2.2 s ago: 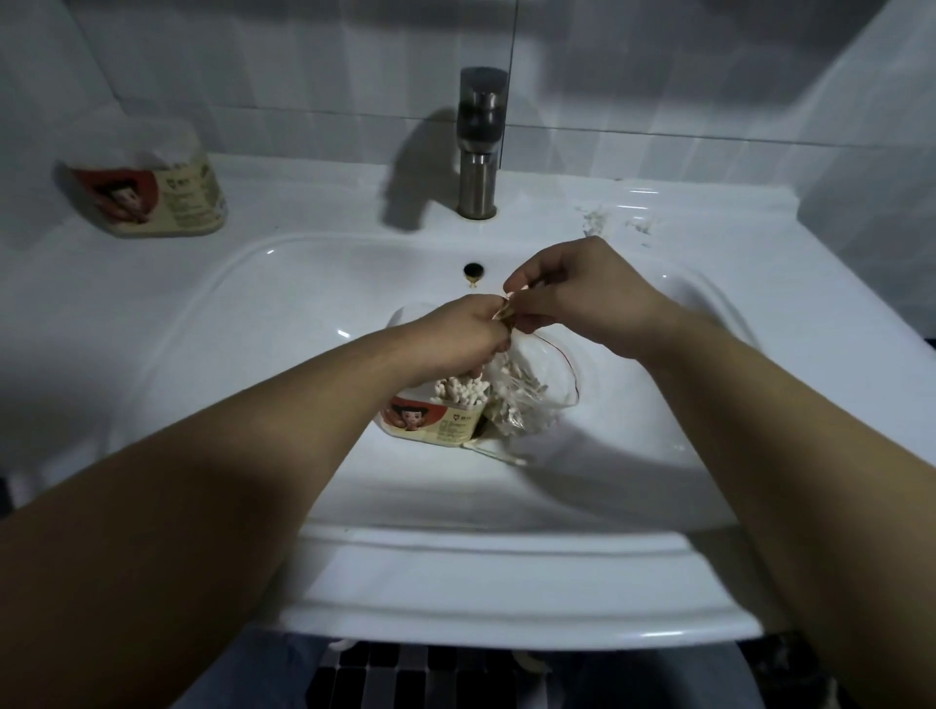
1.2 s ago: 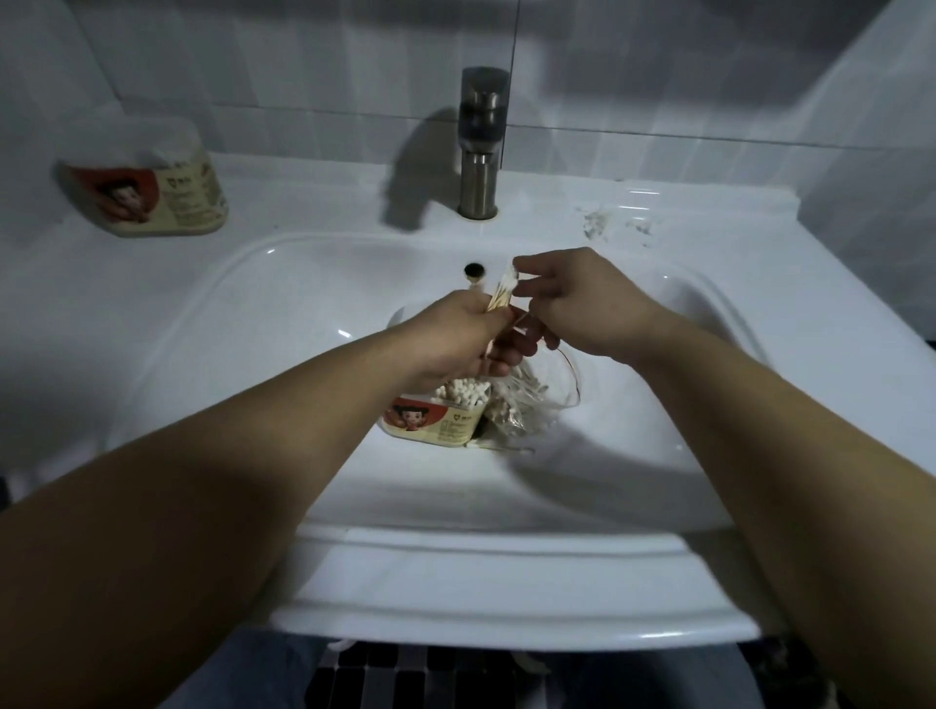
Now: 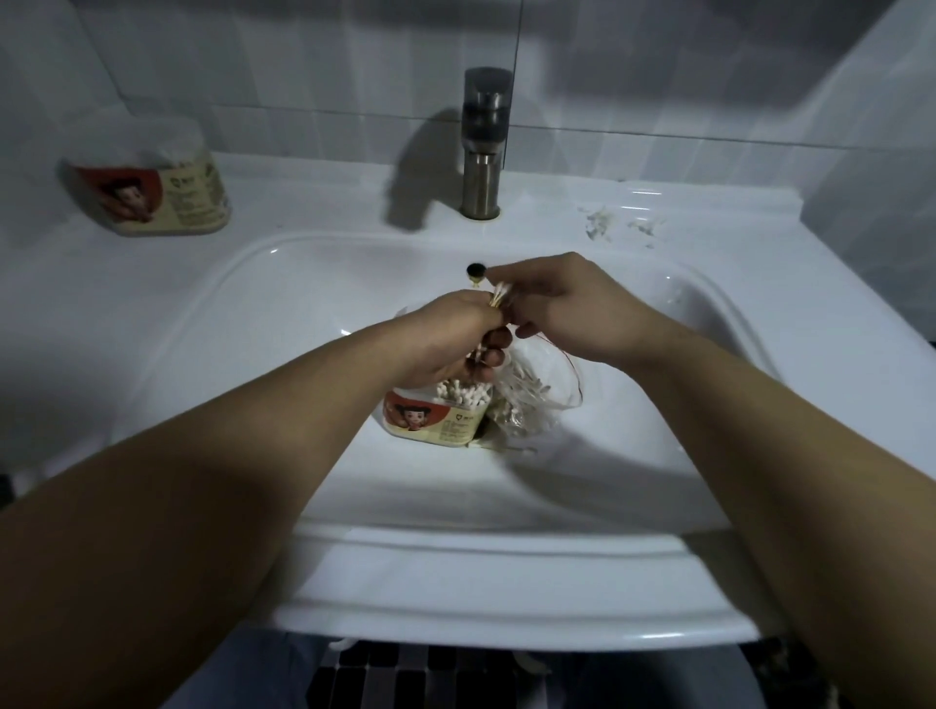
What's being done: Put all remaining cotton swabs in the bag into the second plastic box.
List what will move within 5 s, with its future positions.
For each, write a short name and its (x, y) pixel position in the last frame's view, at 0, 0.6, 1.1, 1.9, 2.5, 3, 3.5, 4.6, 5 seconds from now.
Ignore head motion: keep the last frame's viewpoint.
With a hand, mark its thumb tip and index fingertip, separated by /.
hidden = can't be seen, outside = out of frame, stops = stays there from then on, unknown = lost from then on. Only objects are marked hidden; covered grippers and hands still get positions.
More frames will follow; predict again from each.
bunch of cotton swabs: (494, 304) (488, 288) (494, 297) (495, 301) (495, 285) (498, 284) (493, 279) (458, 253) (476, 270)
clear plastic zip bag: (531, 389) (524, 411) (521, 403) (525, 395) stops
left hand: (503, 316)/(516, 322) (498, 302)/(509, 311) (503, 308)/(513, 320) (501, 302)/(510, 322) (533, 278)/(535, 298) (516, 298)/(510, 300) (508, 279)/(529, 283) (469, 222)/(487, 262) (491, 260)/(506, 286)
right hand: (524, 301)/(485, 275) (520, 403)/(521, 399) (535, 357)/(530, 365) (539, 297)/(538, 309) (539, 273)/(536, 287) (539, 267)/(533, 281) (534, 230)/(505, 261) (508, 278)/(510, 301) (487, 310)/(503, 253)

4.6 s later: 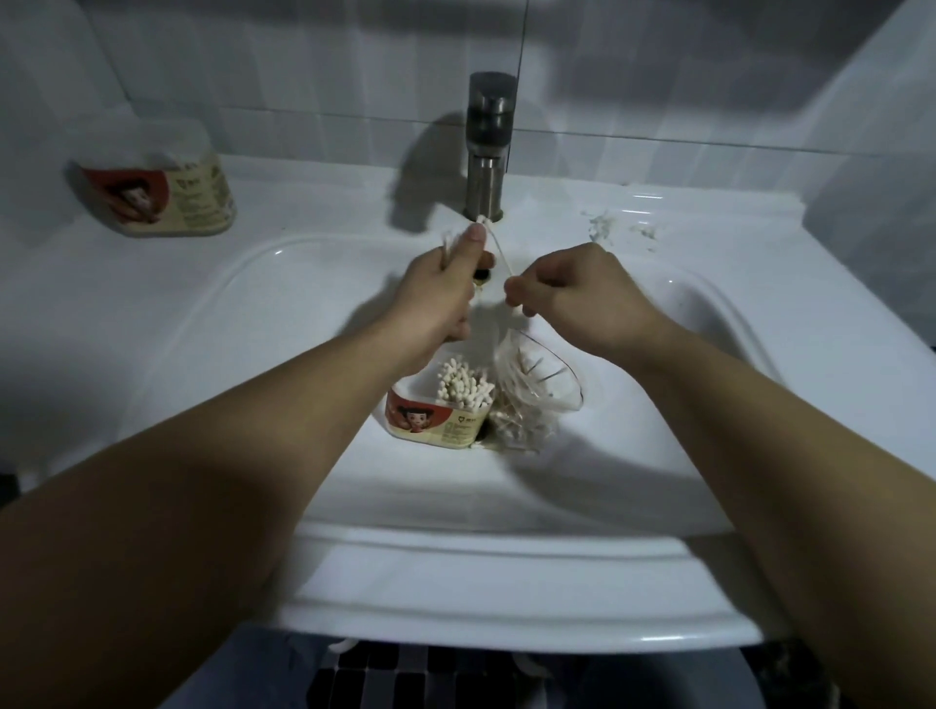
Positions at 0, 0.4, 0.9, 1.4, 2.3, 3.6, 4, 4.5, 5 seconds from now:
bunch of cotton swabs: (462, 256) (479, 272) (473, 275) (455, 271) (488, 294) (489, 293) (492, 301) (496, 284) (499, 294)
left hand: (473, 225)/(491, 264) (495, 262)/(510, 289) (484, 268)/(500, 286) (475, 273)/(486, 287) (508, 301)/(517, 320) (506, 299)/(512, 321) (509, 307)/(512, 332) (510, 278)/(522, 300) (514, 287)/(523, 303)
right hand: (512, 280)/(513, 304) (491, 312)/(507, 256) (493, 312)/(494, 270) (525, 436)/(518, 437) (524, 355)/(533, 362) (528, 352)/(530, 368) (544, 330)/(531, 329) (532, 314)/(533, 323) (528, 299)/(532, 315)

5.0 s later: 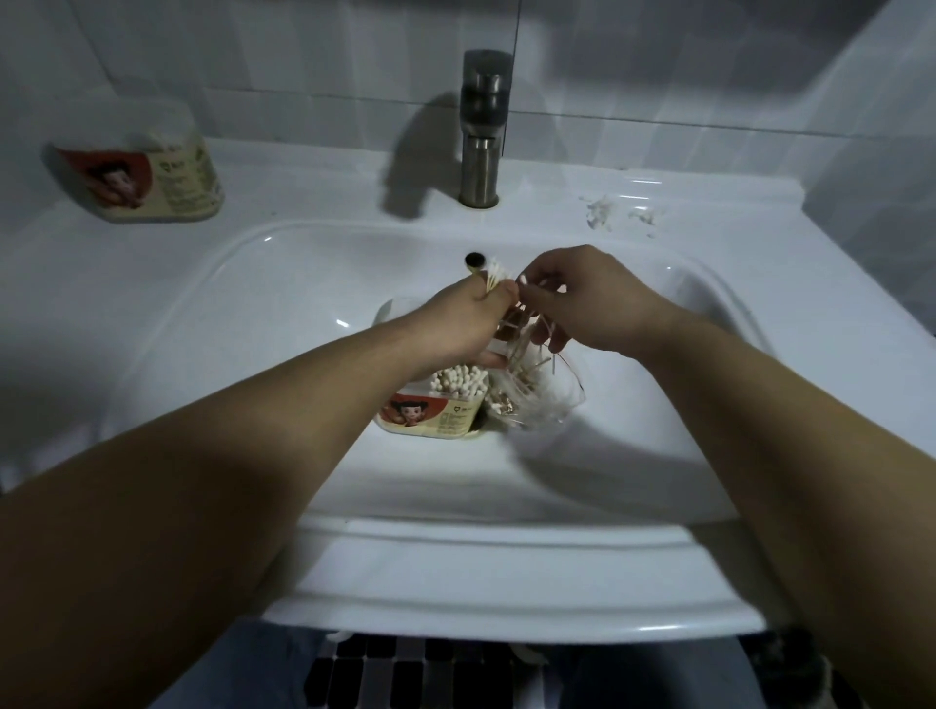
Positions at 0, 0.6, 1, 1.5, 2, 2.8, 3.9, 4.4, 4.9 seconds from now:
right hand: (525, 286)/(529, 302) (524, 266)/(527, 285) (540, 256)/(537, 262) (529, 259)/(524, 263) (536, 244)/(526, 242) (539, 288)/(520, 276) (535, 255)/(517, 255) (516, 385)/(508, 379) (537, 388)/(530, 394)

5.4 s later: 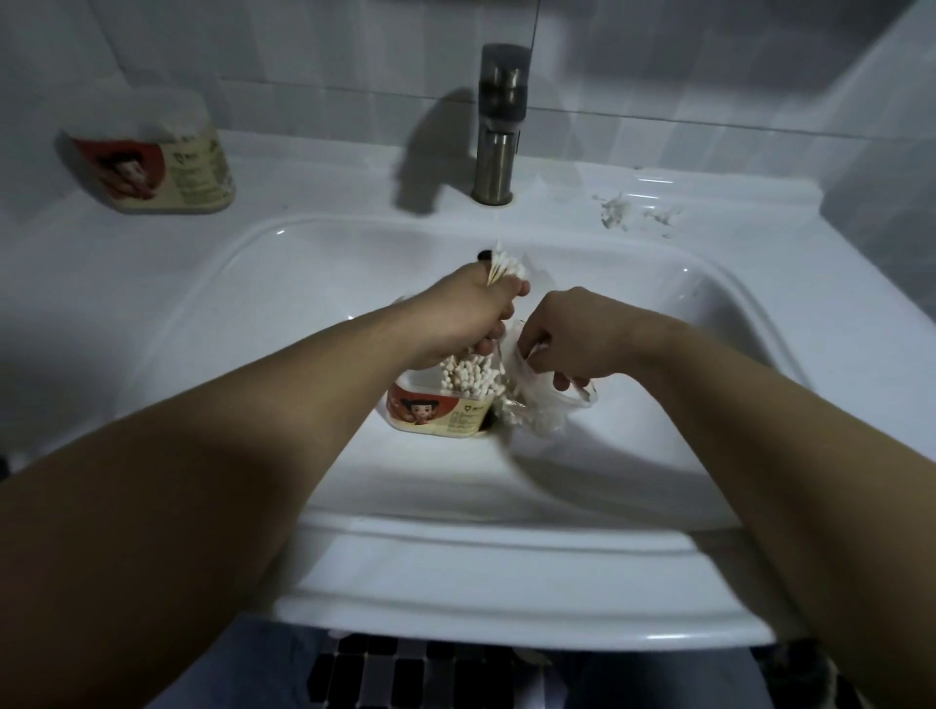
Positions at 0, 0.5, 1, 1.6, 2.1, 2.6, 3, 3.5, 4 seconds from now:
left hand: (511, 275)/(524, 291) (517, 293)/(523, 314) (512, 289)/(512, 309) (529, 279)/(525, 300) (523, 267)/(514, 297) (543, 287)/(532, 302) (528, 287)/(529, 314) (524, 272)/(527, 302) (526, 265)/(537, 284)
right hand: (544, 357)/(523, 367) (556, 333)/(541, 331) (576, 307)/(560, 302) (553, 302)/(545, 295) (568, 286)/(561, 276) (543, 292)/(533, 281) (541, 263)/(538, 247) (532, 271)/(506, 251) (491, 336)/(512, 214)

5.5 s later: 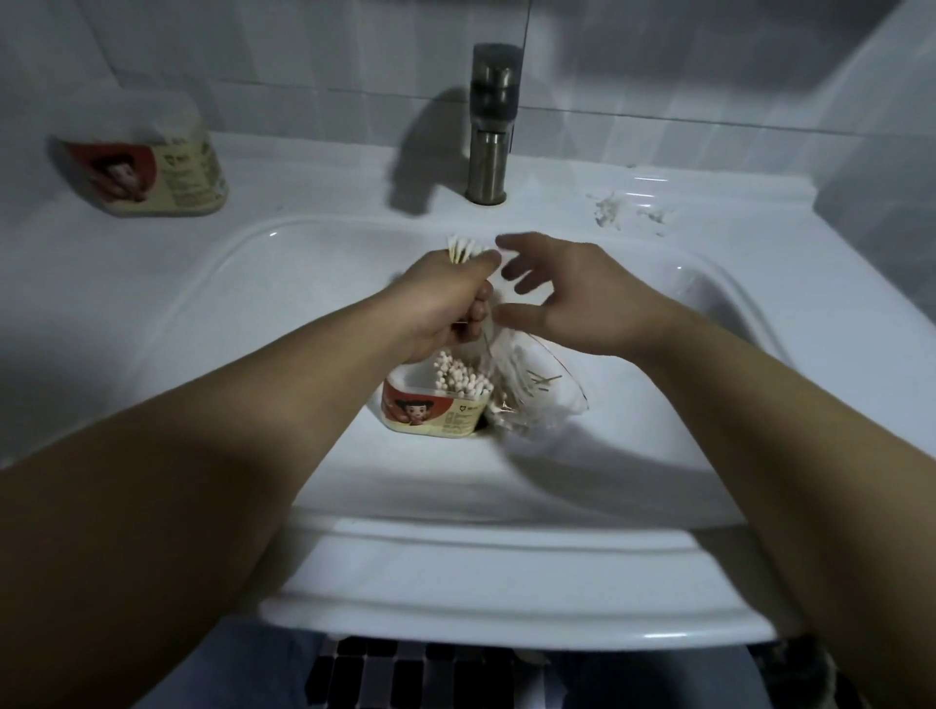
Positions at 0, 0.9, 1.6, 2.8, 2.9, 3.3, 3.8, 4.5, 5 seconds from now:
bunch of cotton swabs: (464, 263) (464, 262) (469, 270) (481, 271) (484, 272) (490, 278) (494, 288) (497, 271) (502, 280)
clear plastic zip bag: (532, 383) (532, 398) (535, 373) (532, 406) (532, 405) (537, 405) (541, 391) (544, 373) (545, 369)
left hand: (493, 253)/(498, 270) (495, 252)/(491, 272) (508, 267)/(496, 298) (508, 271)/(502, 287) (511, 273)/(505, 291) (517, 281)/(516, 299) (516, 300)/(517, 314) (517, 268)/(508, 287) (522, 283)/(520, 297)
right hand: (491, 315)/(494, 244) (492, 347)/(511, 365) (500, 305)/(510, 323) (533, 382)/(519, 383) (536, 381)/(517, 381) (548, 379)/(543, 391) (551, 361)/(532, 367) (575, 279)/(548, 271) (608, 234)/(573, 219)

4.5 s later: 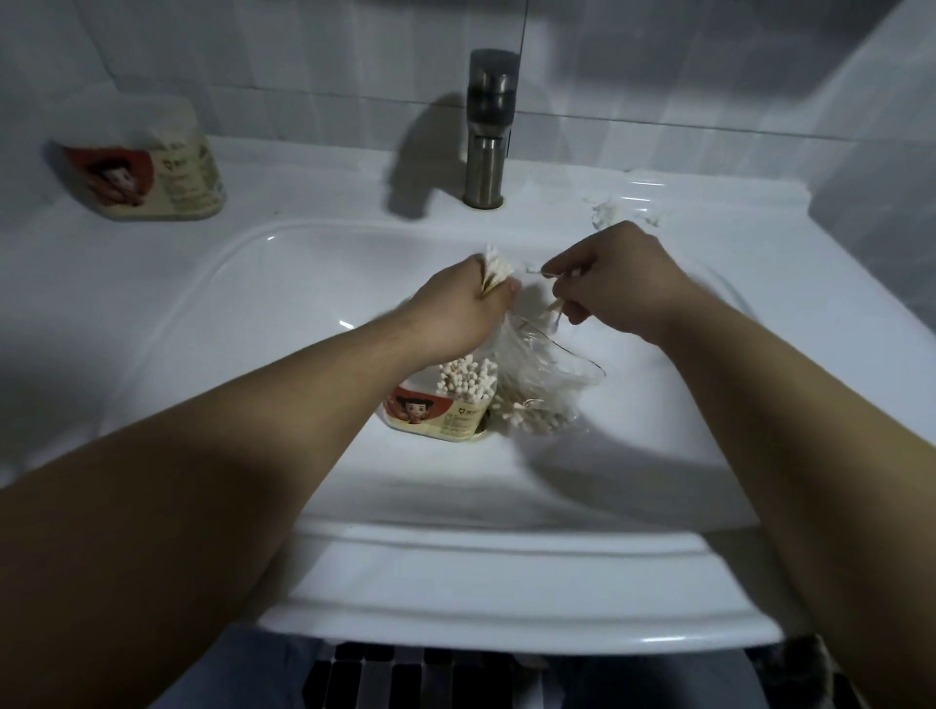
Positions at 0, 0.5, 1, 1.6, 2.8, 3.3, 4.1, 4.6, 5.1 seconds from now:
bunch of cotton swabs: (494, 275) (499, 284) (494, 270) (495, 278) (437, 248) (489, 279) (483, 284) stops
clear plastic zip bag: (541, 377) (543, 373) (546, 380) (546, 380) (546, 380) (546, 380) (546, 380) (535, 407) (540, 417)
left hand: (514, 272)/(506, 292) (519, 287)/(518, 301) (520, 263)/(532, 274) (524, 283)/(516, 305) (463, 238)/(474, 252) (514, 265)/(527, 281) (509, 265)/(518, 283) (508, 278)/(512, 290) (511, 282)/(515, 295)
right hand: (572, 284)/(545, 275) (605, 239)/(570, 224) (541, 265)/(527, 243) (537, 260)/(527, 241) (528, 282)/(503, 284) (519, 254)/(508, 279) (565, 290)/(526, 282) (524, 383)/(525, 392) (510, 397)/(515, 395)

